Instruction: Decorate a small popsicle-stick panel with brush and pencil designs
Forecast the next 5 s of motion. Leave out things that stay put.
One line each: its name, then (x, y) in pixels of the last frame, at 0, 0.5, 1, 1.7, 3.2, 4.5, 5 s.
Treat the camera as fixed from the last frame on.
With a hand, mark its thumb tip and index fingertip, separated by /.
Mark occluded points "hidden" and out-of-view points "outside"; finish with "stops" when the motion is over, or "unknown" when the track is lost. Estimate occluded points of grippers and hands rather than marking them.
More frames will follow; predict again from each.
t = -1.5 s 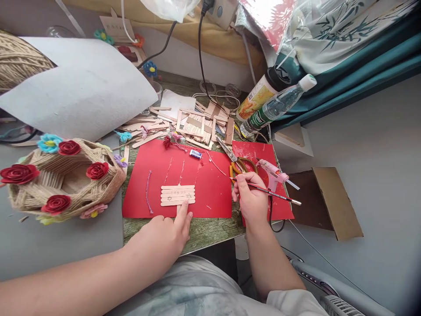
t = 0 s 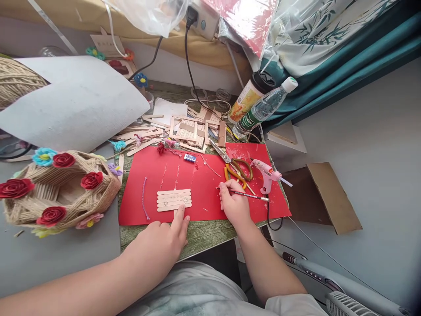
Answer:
red pencil with white eraser tip: (243, 194) (247, 194) (253, 195) (247, 193) (242, 193) (241, 199) (245, 198)
right hand: (221, 183)/(222, 193) (227, 181)/(227, 191) (234, 182)/(230, 192) (228, 182)/(225, 189) (227, 181)/(224, 190) (227, 190)/(224, 190) (229, 189)/(228, 192)

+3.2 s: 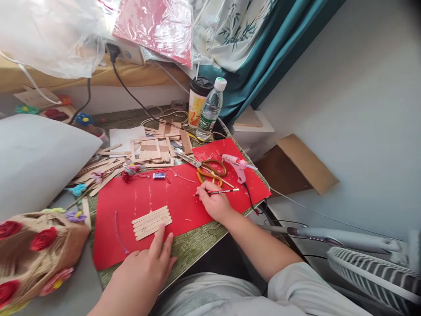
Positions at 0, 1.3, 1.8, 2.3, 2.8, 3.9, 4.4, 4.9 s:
red pencil with white eraser tip: (217, 192) (218, 198) (222, 195) (223, 194) (223, 194) (224, 199) (225, 194) (226, 199)
right hand: (200, 186)/(201, 195) (202, 194)/(202, 194) (206, 192)/(206, 195) (206, 192)/(206, 195) (206, 192)/(206, 195) (206, 194)/(207, 194) (204, 194)/(208, 202) (205, 196)/(208, 204)

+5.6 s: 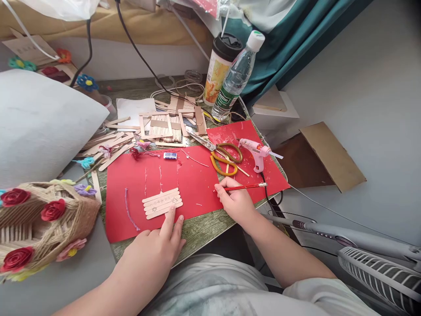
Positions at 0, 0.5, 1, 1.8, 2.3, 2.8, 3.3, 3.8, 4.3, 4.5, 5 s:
red pencil with white eraser tip: (240, 187) (239, 186) (239, 185) (241, 205) (240, 205) (241, 205) (245, 194) (244, 194) (245, 200) (241, 201) (237, 201)
right hand: (217, 185)/(220, 195) (217, 184)/(220, 194) (216, 184)/(219, 193) (222, 194)/(222, 200) (221, 194)/(221, 200) (220, 194)/(221, 195) (225, 185)/(221, 188) (225, 184)/(220, 192) (224, 188)/(219, 191) (222, 190)/(217, 196) (220, 191)/(216, 197)

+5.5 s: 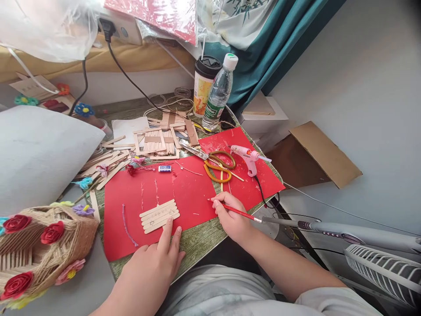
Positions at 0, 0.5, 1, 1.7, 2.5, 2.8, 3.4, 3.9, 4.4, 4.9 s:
red pencil with white eraser tip: (234, 210) (233, 210) (237, 206) (237, 202) (236, 203) (235, 203) (251, 202) (240, 201) (232, 204) (231, 206)
right hand: (216, 201)/(211, 203) (216, 201)/(212, 204) (217, 197)/(216, 200) (216, 194)/(217, 203) (216, 194)/(217, 203) (214, 195)/(216, 204) (229, 193)/(227, 201) (217, 194)/(216, 194) (210, 203)/(213, 211) (207, 204)/(213, 214)

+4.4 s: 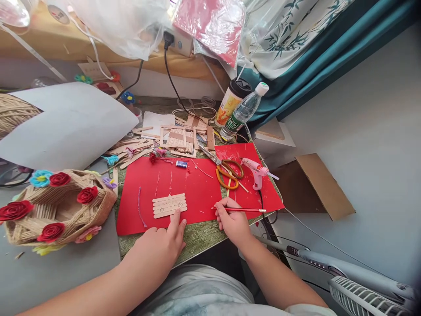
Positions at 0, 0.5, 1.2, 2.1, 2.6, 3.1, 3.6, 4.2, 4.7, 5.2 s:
red pencil with white eraser tip: (238, 209) (237, 210) (243, 201) (247, 204) (241, 206) (245, 206) (244, 205) (247, 206) (208, 168) (200, 172)
right hand: (218, 203)/(218, 212) (216, 203)/(218, 214) (221, 199)/(223, 206) (223, 198)/(225, 206) (217, 201)/(219, 209) (222, 199)/(223, 207) (222, 199)/(221, 207) (225, 198)/(223, 201) (185, 170)/(188, 175) (178, 173)/(184, 181)

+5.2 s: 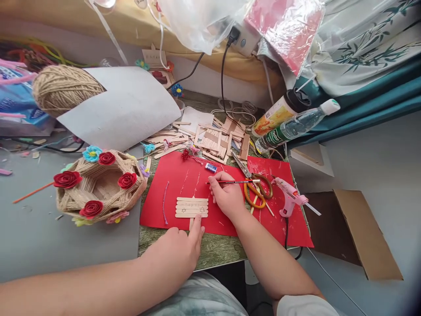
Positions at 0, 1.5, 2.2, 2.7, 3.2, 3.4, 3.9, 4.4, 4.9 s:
red pencil with white eraser tip: (233, 182) (230, 182) (233, 181) (235, 184) (233, 186) (234, 185) (263, 184) (253, 183) (245, 182)
right hand: (210, 176)/(212, 185) (205, 178)/(208, 186) (209, 178)/(213, 187) (212, 178)/(215, 184) (211, 179)/(213, 188) (212, 178)/(214, 187) (249, 168)/(244, 175) (234, 168)/(233, 170) (221, 174)/(225, 176)

